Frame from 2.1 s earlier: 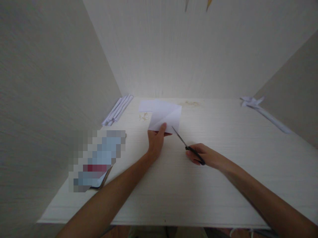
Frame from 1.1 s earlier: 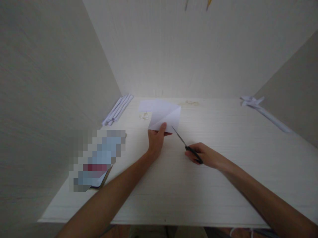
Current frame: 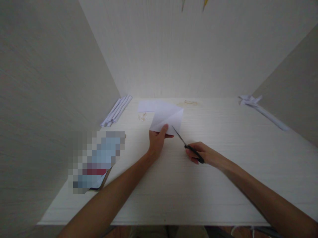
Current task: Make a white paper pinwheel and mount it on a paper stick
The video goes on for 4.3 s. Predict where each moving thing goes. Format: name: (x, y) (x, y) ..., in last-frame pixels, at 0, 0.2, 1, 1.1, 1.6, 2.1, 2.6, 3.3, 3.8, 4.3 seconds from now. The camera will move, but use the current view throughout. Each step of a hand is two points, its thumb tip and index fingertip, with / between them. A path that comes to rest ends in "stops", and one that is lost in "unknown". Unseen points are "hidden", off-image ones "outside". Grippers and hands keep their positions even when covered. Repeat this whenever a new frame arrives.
left hand: (169, 125)/(168, 123) (171, 126)/(171, 124) (173, 129)/(174, 128) (173, 129)/(174, 128) (173, 129)/(174, 128) (173, 129)/(173, 128) stops

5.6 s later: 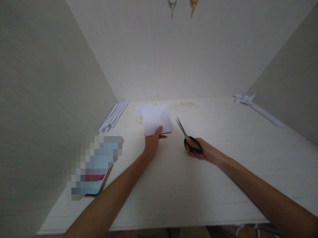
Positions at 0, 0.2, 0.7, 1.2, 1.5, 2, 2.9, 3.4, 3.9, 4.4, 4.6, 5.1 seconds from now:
black-handled scissors: (187, 138) (186, 141) (186, 144) stops
right hand: (186, 139)/(189, 152) (183, 143)/(191, 155) (183, 148)/(195, 158) (183, 149)/(194, 158) stops

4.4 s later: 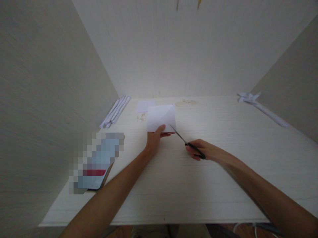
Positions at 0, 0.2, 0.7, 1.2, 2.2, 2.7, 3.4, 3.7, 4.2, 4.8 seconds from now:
left hand: (165, 125)/(165, 121) (165, 125)/(165, 120) (165, 125)/(166, 121) (165, 125)/(166, 121) (165, 125)/(166, 121) (165, 126)/(165, 123) (169, 128)/(170, 126) stops

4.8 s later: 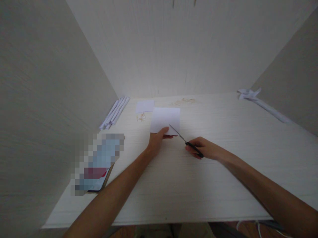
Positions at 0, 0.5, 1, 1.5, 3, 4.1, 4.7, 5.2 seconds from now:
left hand: (169, 128)/(170, 126) (171, 129)/(172, 126) (171, 129)/(173, 127) (171, 129)/(173, 128) (171, 129)/(173, 128) (171, 129)/(173, 128) (163, 123)/(162, 124) (162, 123)/(158, 128)

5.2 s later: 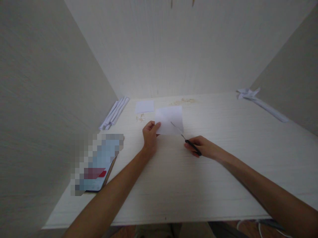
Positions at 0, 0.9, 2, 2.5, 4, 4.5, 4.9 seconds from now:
creased white paper square: (168, 120) (169, 122) (158, 117) stops
left hand: (161, 124)/(157, 128) (171, 129)/(170, 127) (163, 123)/(160, 120) stops

